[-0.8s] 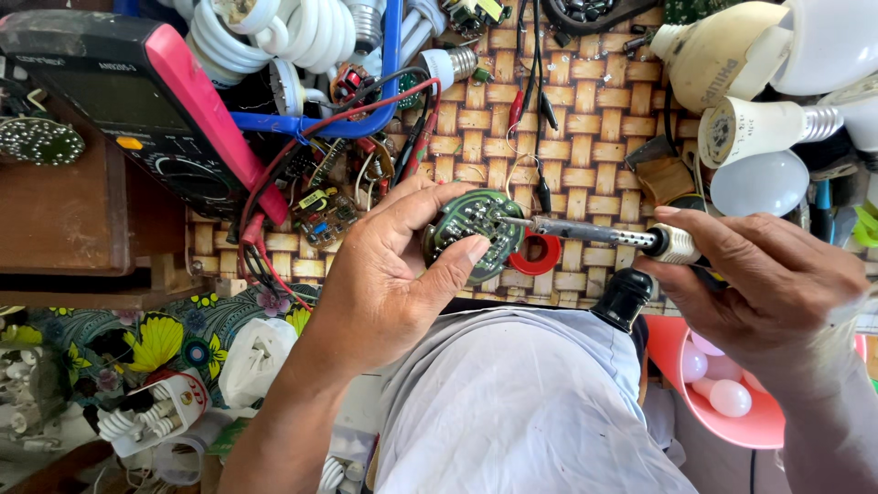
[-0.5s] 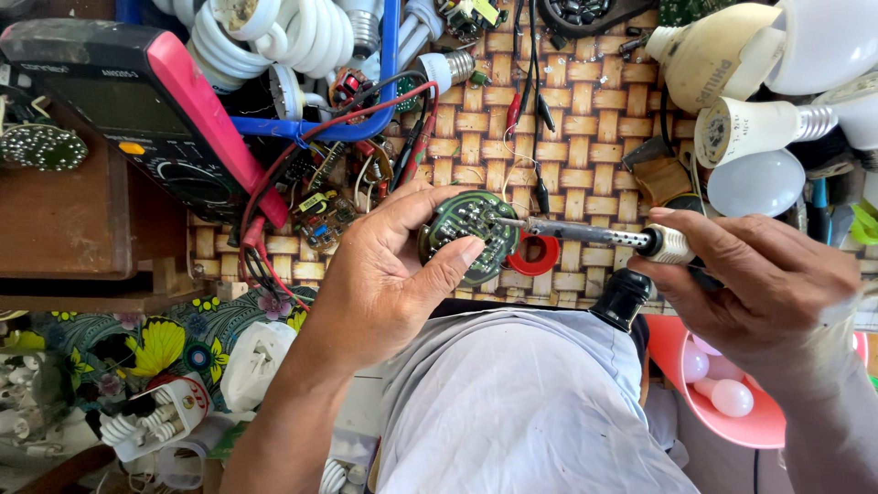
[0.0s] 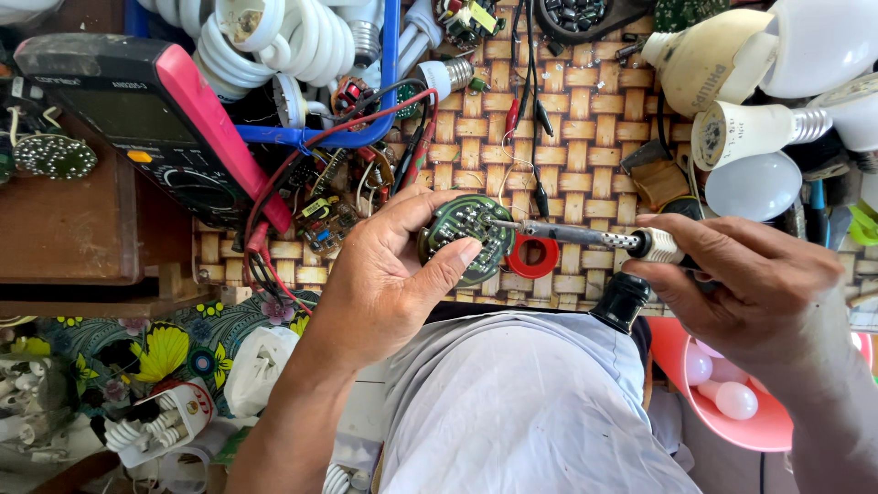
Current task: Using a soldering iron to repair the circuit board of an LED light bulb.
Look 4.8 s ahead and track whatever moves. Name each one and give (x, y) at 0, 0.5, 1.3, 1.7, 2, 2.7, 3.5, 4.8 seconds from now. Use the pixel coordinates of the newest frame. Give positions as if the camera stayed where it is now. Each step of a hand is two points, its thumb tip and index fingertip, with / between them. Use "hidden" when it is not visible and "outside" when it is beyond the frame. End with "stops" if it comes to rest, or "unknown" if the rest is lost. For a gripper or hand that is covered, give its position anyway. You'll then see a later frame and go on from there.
round green circuit board: (466, 237) (467, 236) (472, 235) (476, 236) (515, 223) (574, 245) (568, 232) (482, 196)
soldering iron: (654, 246) (656, 245) (658, 245) (692, 231) (665, 223) (708, 213) (697, 210) (662, 179)
left hand: (473, 243)/(482, 206) (473, 242)/(482, 198) (474, 238)/(486, 208) (479, 240)/(485, 204) (519, 234)/(522, 186) (554, 252)/(567, 219) (599, 293)/(556, 197) (511, 248)/(449, 143)
right hand: (629, 266)/(646, 228) (632, 267)/(647, 224) (636, 262)/(649, 226) (664, 257)/(683, 203) (615, 257)/(619, 218) (623, 240)/(624, 234) (607, 246)/(620, 226) (616, 212)/(614, 161)

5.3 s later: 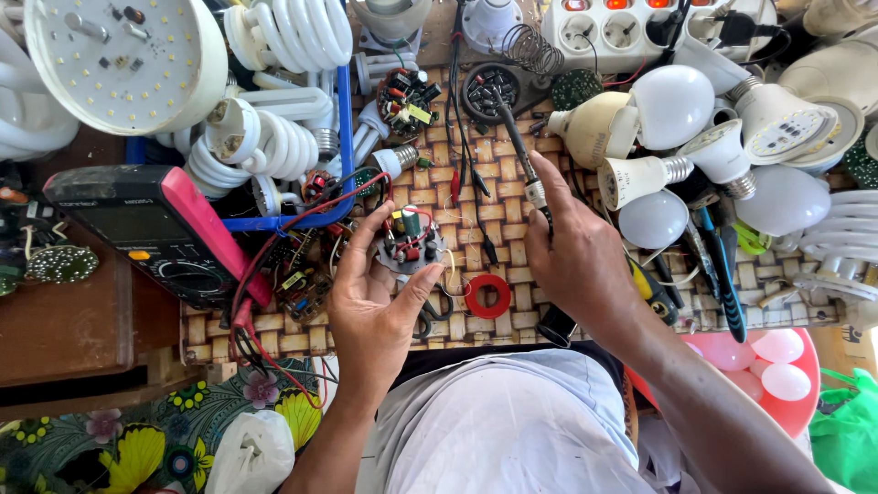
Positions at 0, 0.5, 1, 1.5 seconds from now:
round green circuit board: (409, 243) (417, 241) (448, 229) (447, 246)
soldering iron: (536, 193) (523, 170) (529, 180) (541, 185)
left hand: (438, 268)/(390, 208) (448, 267)/(397, 215) (473, 247)/(430, 201) (469, 262)/(430, 217)
right hand: (537, 221)/(539, 154) (523, 199)/(515, 159) (538, 218)/(542, 187) (601, 258)/(583, 248)

